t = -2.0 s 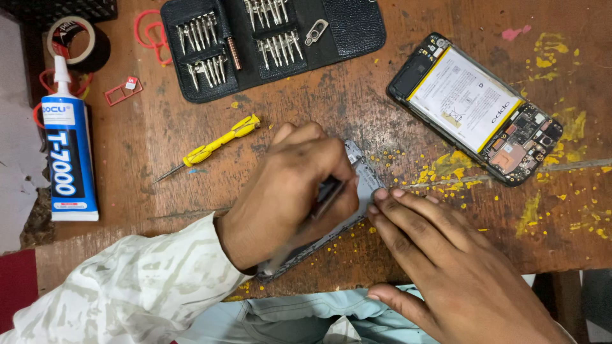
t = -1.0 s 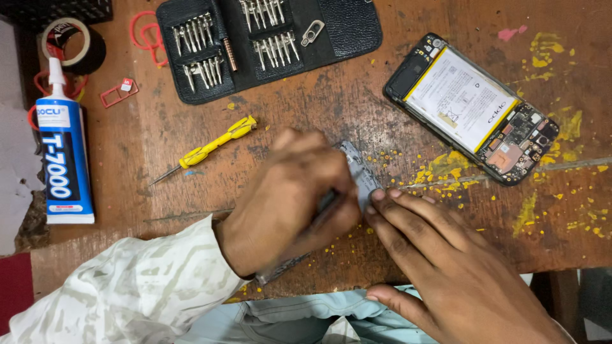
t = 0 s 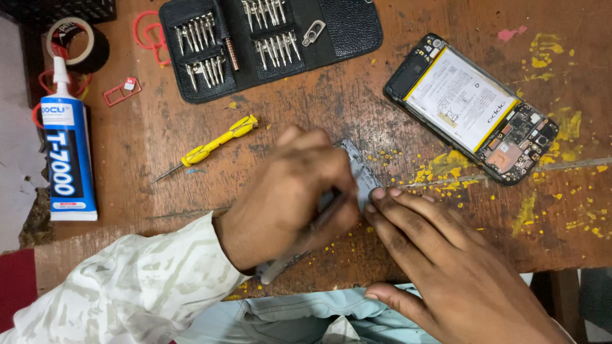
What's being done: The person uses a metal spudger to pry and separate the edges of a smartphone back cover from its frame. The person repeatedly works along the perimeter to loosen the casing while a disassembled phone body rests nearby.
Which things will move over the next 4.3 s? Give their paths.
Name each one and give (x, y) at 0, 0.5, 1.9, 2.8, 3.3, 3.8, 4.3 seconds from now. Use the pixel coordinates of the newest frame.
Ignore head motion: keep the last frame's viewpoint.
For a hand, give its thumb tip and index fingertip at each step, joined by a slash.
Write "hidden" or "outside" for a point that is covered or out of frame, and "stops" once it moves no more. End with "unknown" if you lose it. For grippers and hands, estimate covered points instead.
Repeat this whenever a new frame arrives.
metal tweezers-style spudger: (306, 232) (298, 236) (298, 224) (318, 229) (316, 226) stops
gray phone back cover: (351, 191) (352, 190) (358, 175) stops
right hand: (369, 296)/(389, 220) (371, 295)/(385, 221) (423, 250)/(418, 220) (382, 298)/(382, 230) (382, 301)/(383, 233) (382, 301)/(380, 232) (383, 304)/(378, 231)

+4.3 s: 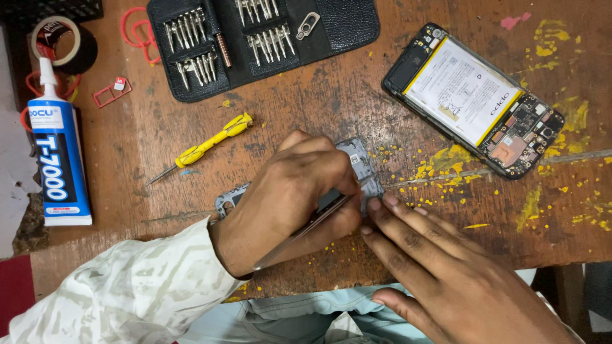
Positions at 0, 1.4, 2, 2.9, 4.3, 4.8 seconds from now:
left hand: (356, 211)/(345, 200) (353, 218)/(343, 205) (354, 213)/(344, 205) (350, 215)/(340, 203) (349, 201)/(343, 191) (346, 216)/(335, 208)

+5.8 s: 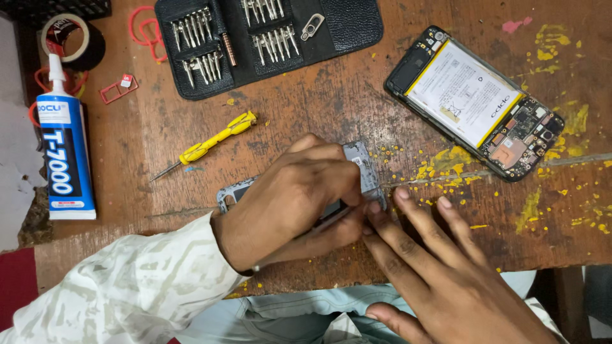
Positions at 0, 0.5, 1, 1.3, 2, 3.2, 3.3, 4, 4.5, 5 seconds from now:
metal tweezers-style spudger: (314, 232) (318, 245) (313, 244) (313, 240) (314, 239) (314, 237) (314, 243) (312, 236) (313, 236) (313, 241)
left hand: (356, 225)/(344, 210) (365, 232)/(352, 220) (360, 228)/(347, 214) (360, 219)/(346, 210) (360, 217)/(348, 210) (354, 213)/(341, 201) (360, 228)/(346, 216) (356, 210)/(343, 200) (360, 213)/(346, 202) (359, 226)/(349, 212)

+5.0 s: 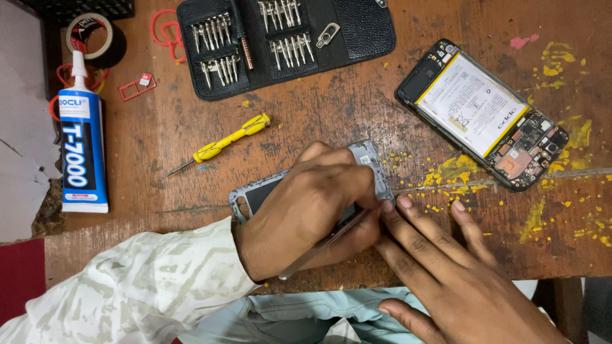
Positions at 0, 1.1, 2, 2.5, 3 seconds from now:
metal tweezers-style spudger: (330, 240) (335, 239) (334, 238) (327, 241) (320, 226)
left hand: (375, 227)/(366, 213) (371, 219)/(367, 206) (371, 222)/(369, 201) (370, 226)/(363, 211) (360, 206)/(351, 198)
right hand: (384, 308)/(386, 240) outside/(390, 343) outside/(362, 328) outside/(361, 333) outside/(426, 311)

